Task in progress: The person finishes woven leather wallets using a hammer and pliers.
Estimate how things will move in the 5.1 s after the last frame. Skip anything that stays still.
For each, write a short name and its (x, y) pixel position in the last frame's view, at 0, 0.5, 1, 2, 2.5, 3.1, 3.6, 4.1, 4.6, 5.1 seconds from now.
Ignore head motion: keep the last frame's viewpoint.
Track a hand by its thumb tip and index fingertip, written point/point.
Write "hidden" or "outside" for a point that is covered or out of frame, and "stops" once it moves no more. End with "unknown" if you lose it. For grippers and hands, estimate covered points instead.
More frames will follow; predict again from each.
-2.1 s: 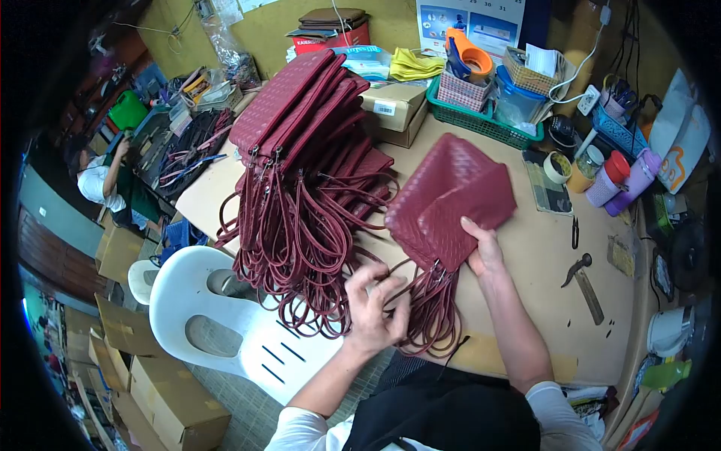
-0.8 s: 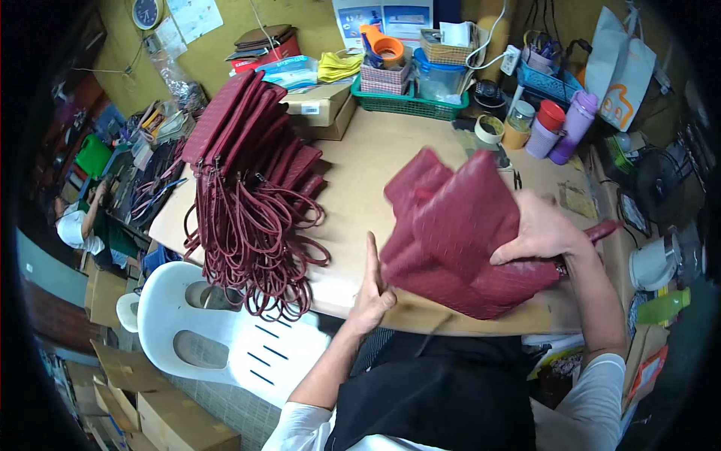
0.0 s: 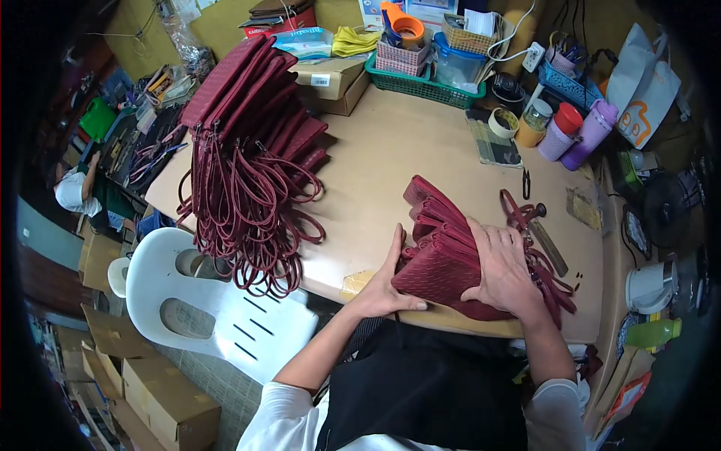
bunch of burgundy woven leather wallets: (451, 254) (463, 238) (464, 245) (477, 262) (479, 270) (474, 267) (469, 265) (466, 263) (465, 262) (471, 256)
left hand: (429, 305)/(396, 226) (380, 351)/(384, 330) (449, 270)/(391, 202) (403, 224)/(404, 213) (447, 229)/(445, 223) (434, 242)/(429, 238) (430, 234)/(427, 242) (419, 216)/(423, 230) (401, 206)/(412, 217) (455, 243)/(429, 220)
right hand: (467, 296)/(475, 218) (482, 271)/(474, 194) (461, 303)/(472, 212) (458, 290)/(478, 221) (458, 289)/(476, 223) (464, 283)/(480, 223) (464, 280)/(475, 224) (470, 285)/(473, 225) (470, 286)/(475, 222) (460, 287)/(475, 217)

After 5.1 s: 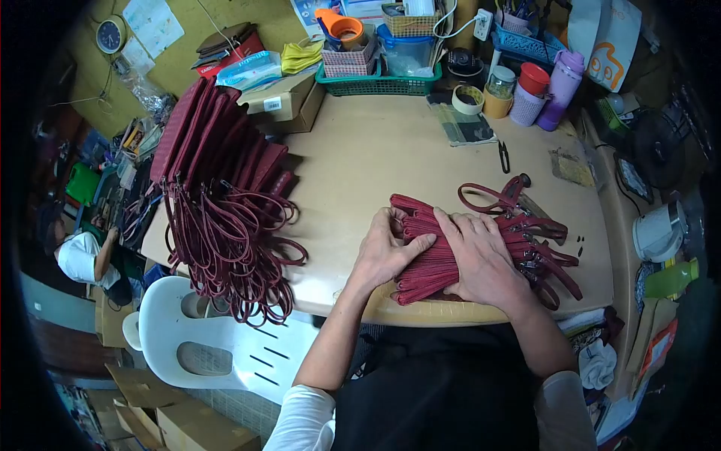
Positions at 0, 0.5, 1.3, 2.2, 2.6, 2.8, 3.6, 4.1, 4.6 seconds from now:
left hand: (431, 239)/(402, 220) (430, 214)/(415, 212) (360, 209)/(384, 196) (408, 237)/(406, 229) (416, 241)/(415, 227) (408, 241)/(402, 229) (363, 228)/(364, 216) (382, 257)/(375, 257) (381, 261)/(379, 263)
right hand: (447, 282)/(444, 208) (449, 281)/(447, 208) (434, 270)/(436, 204) (434, 272)/(437, 194) (435, 268)/(436, 193) (436, 271)/(437, 193) (421, 276)/(423, 211) (423, 276)/(422, 206) (423, 269)/(422, 206)

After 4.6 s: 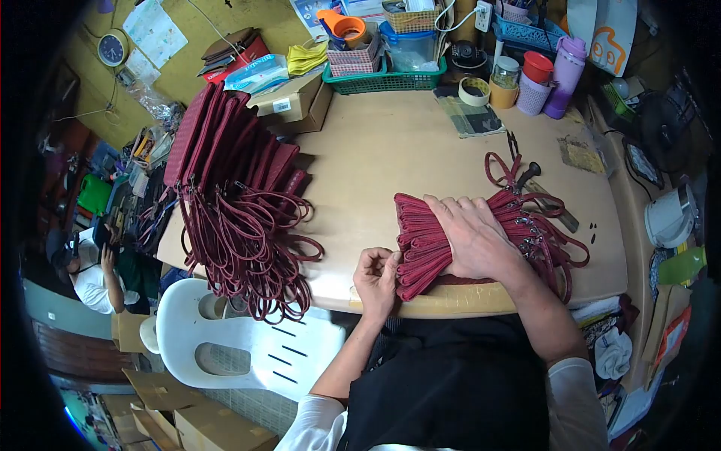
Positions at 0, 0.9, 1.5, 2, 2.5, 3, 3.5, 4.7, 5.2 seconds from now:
bunch of burgundy woven leather wallets: (453, 241) (455, 241) (453, 243) (455, 256) (460, 269) (431, 227) (418, 197) stops
left hand: (396, 253)/(394, 256) (403, 256)/(393, 249) (412, 264)/(409, 256) (428, 299)/(376, 212) (423, 288)/(410, 244) (404, 171)/(357, 92) (432, 196)/(432, 162) (447, 219)/(435, 179) unknown
right hand: (438, 260)/(434, 197) (445, 256)/(435, 196) (454, 246)/(436, 194) (451, 266)/(434, 228) (509, 299)/(495, 229) (480, 288)/(468, 275) (468, 232)/(445, 253) (440, 146)/(435, 142) (447, 138)/(442, 147)

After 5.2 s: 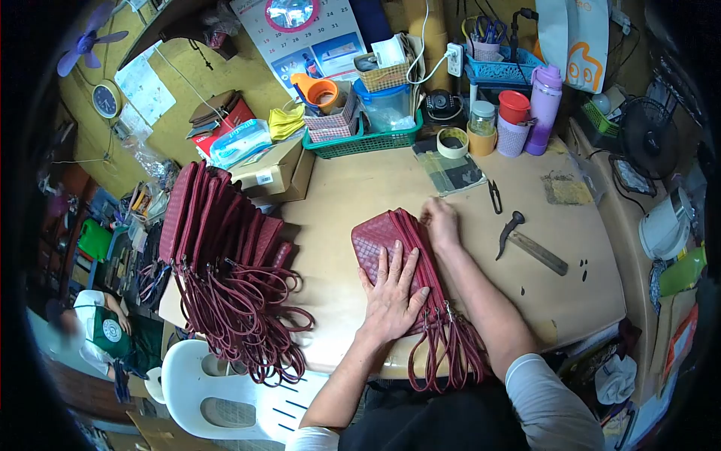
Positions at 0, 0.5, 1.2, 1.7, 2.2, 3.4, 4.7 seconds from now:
bunch of burgundy woven leather wallets: (398, 268) (398, 268) (404, 274) (402, 282) (396, 286) (402, 283) (403, 284)
right hand: (426, 199)/(422, 208) (405, 211)/(407, 212) (405, 209)/(404, 211) (401, 206)/(402, 212) (387, 226)/(387, 223) (430, 217)/(425, 213) (424, 219)/(423, 223)

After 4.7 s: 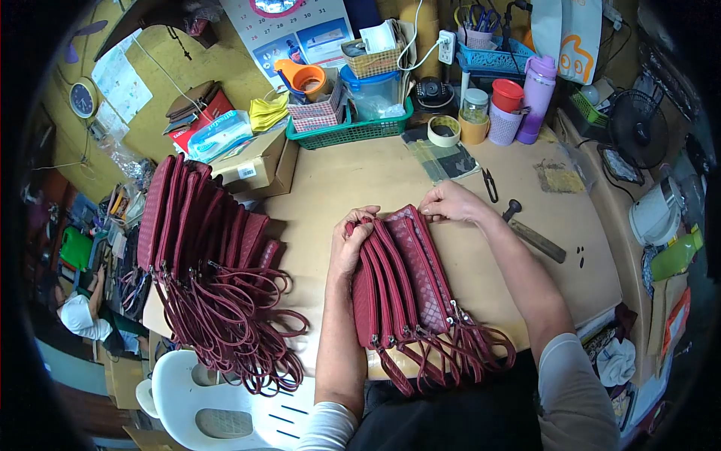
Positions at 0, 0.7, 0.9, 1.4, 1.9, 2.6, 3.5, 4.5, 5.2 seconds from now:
black thread snips: (489, 185) (489, 185) (489, 185) (489, 185) (480, 190) (467, 197) (449, 222) (463, 201) (438, 206)
left hand: (368, 227)/(374, 224) (369, 227)/(374, 223) (369, 227)/(374, 224) (376, 221)/(366, 202) (436, 216)/(430, 214) (427, 207)/(422, 204) (428, 206)/(422, 203) (437, 224)/(411, 207) (428, 223)/(417, 216)
right hand: (421, 210)/(419, 213) (423, 213)/(424, 214) (430, 208)/(430, 211) (440, 208)/(437, 212) (472, 186)/(480, 180) (469, 201)/(455, 203) (443, 223)/(457, 230) (453, 208)/(450, 221) (431, 218)/(433, 211)

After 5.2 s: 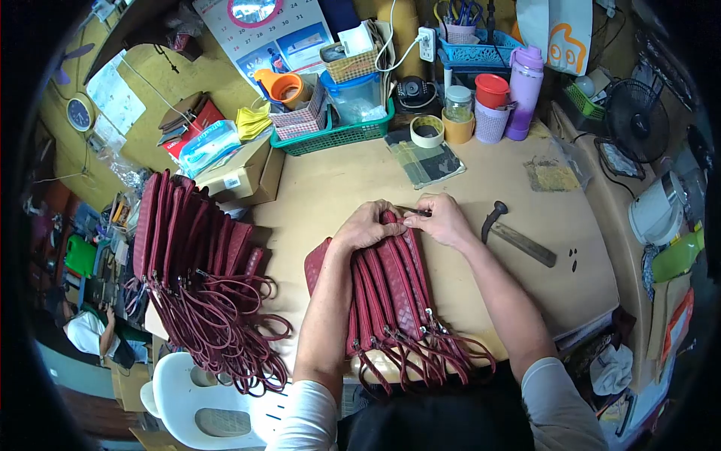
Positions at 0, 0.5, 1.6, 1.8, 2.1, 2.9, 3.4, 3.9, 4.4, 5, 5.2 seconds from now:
black thread snips: (416, 211) (403, 221) (418, 213) (414, 208) (418, 204) (427, 194) (449, 201) (436, 202) (414, 206) (434, 199) (429, 208)
left hand: (405, 229)/(396, 222) (399, 231)/(397, 224) (395, 229)/(396, 222) (396, 228)/(396, 221) (394, 224)/(395, 221) (405, 231)/(404, 214) (299, 231)/(298, 220) (310, 253)/(311, 245) (312, 253)/(314, 247) (326, 244)/(317, 228) (389, 212)/(382, 194)
right hand: (408, 223)/(411, 215) (409, 220)/(409, 210) (403, 221)/(411, 215) (410, 213)/(411, 221) (411, 211)/(412, 217) (426, 176)/(414, 181) (444, 194)/(436, 207) (418, 210)/(418, 214) (415, 213)/(419, 205) (426, 205)/(427, 204) (423, 209)/(423, 202)

